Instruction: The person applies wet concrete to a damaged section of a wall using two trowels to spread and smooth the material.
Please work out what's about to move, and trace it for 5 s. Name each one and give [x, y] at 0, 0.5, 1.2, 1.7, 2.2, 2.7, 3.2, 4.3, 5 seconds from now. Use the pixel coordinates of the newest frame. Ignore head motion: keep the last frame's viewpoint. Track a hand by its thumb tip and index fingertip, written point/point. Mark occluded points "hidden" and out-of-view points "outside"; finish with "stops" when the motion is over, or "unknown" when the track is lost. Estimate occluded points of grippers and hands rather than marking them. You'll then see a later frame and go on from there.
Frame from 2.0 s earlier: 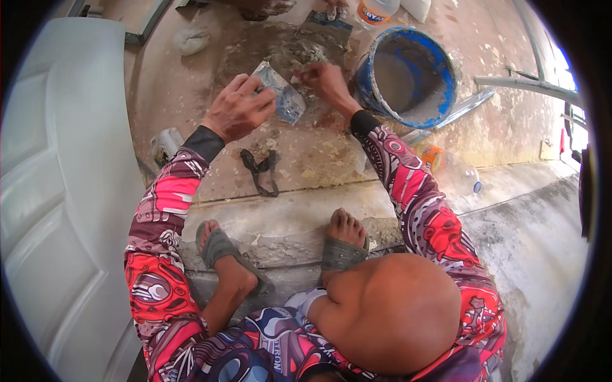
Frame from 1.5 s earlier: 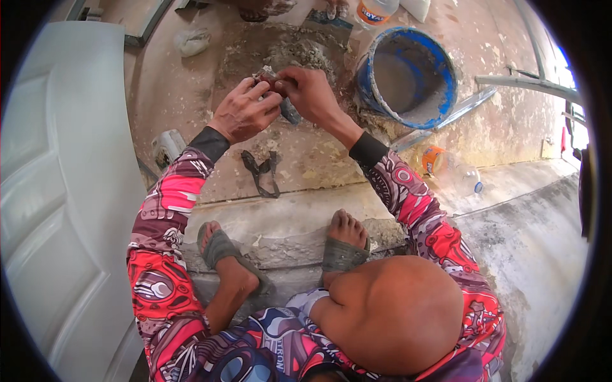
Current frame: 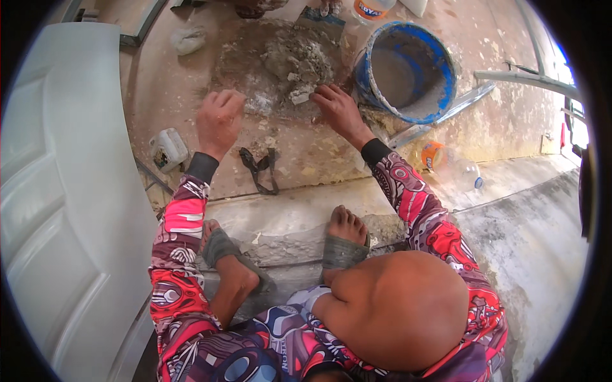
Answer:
blue cement-smeared scraper blade: [256, 102] [275, 107] [273, 76] [258, 151] [272, 145] [263, 123] [306, 15] stops
left hand: [238, 110]/[243, 98] [258, 124]/[264, 116] [266, 89]/[259, 86] [253, 160]/[251, 153] [266, 150]/[266, 145] [257, 126]/[256, 131] [256, 139]/[259, 141] [287, 155]/[282, 149] [281, 146]/[288, 146]
right hand: [324, 105]/[314, 98] [322, 116]/[307, 106] [331, 118]/[329, 112] [338, 104]/[334, 100] [342, 116]/[337, 99] [412, 94]/[421, 80] [400, 81]/[402, 65] [430, 114]/[438, 107] [423, 129]/[398, 122]

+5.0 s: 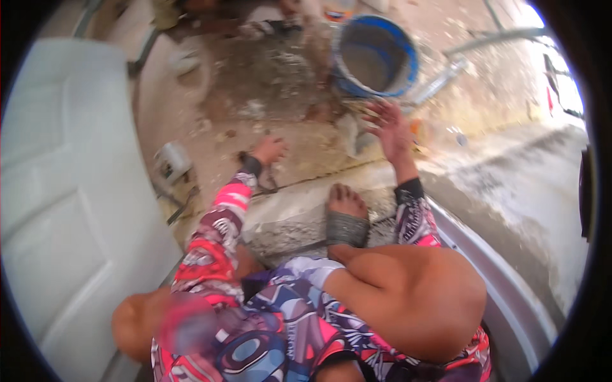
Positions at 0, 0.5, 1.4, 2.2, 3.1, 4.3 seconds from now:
left hand: [280, 145]/[288, 145] [291, 168]/[288, 162] [300, 164]/[297, 159] [329, 91]/[329, 99] [396, 61]/[403, 67] [388, 78]/[383, 77]
right hand: [397, 101]/[376, 101] [383, 75]/[384, 69] [385, 81]/[385, 78] [361, 57]/[361, 62] [389, 55]/[386, 59] [382, 75]/[373, 74]

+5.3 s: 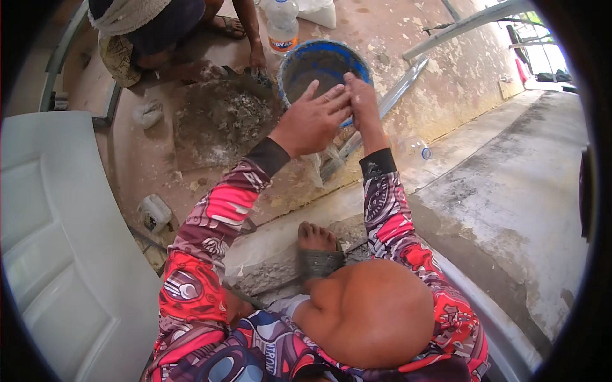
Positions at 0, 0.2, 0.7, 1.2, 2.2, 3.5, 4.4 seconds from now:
left hand: [333, 126]/[349, 107] [358, 80]/[361, 63] [307, 108]/[307, 110] [224, 198]/[235, 186] [190, 204]/[197, 193] [194, 194]/[196, 191] [168, 213]/[170, 213]
right hand: [345, 77]/[342, 88] [378, 62]/[374, 78] [357, 91]/[366, 101] [339, 119]/[338, 104] [374, 271]/[350, 216] [364, 336]/[345, 310] [382, 85]/[373, 77]

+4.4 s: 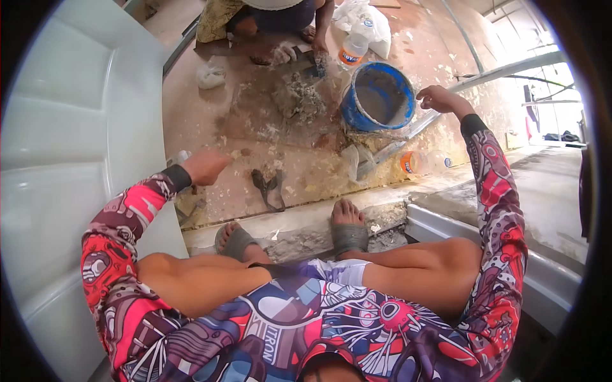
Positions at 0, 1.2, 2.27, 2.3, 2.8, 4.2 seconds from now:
left hand: [215, 169]/[216, 170] [207, 193]/[219, 184] [196, 199]/[210, 185] [189, 206]/[205, 190] [219, 173]/[220, 169] [205, 187]/[213, 179]
right hand: [422, 106]/[416, 99] [415, 105]/[411, 102] [412, 115]/[409, 114] [404, 114]/[402, 113] [377, 83]/[376, 81] [414, 100]/[410, 98]

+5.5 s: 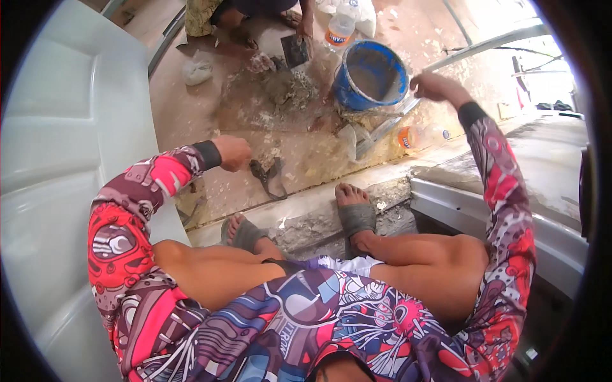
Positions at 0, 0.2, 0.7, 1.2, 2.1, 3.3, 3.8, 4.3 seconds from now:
left hand: [235, 162]/[239, 158] [259, 139]/[263, 139] [305, 115]/[305, 111] [325, 104]/[324, 99] [224, 179]/[222, 178] [231, 237]/[233, 217] [226, 215]/[229, 196] [233, 216]/[238, 200]
right hand: [419, 96]/[415, 89] [425, 134]/[415, 122] [398, 100]/[404, 101] [451, 101]/[462, 106] [372, 150]/[354, 140] [346, 114]/[342, 110] [332, 160]/[326, 152] [349, 150]/[346, 146]

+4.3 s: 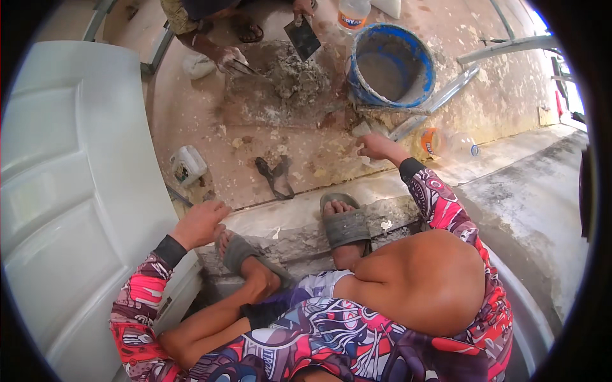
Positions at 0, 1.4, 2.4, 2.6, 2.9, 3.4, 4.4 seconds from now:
left hand: [223, 227]/[229, 211] [238, 109]/[231, 102] [246, 110]/[235, 98] [253, 107]/[241, 93] [253, 108]/[243, 96] [255, 118]/[247, 109] [241, 112]/[237, 93]
right hand: [360, 152]/[358, 147] [344, 135]/[343, 130] [328, 115]/[328, 115] [323, 113]/[324, 113] [325, 118]/[325, 117] [329, 122]/[328, 120] [334, 117]/[334, 114]

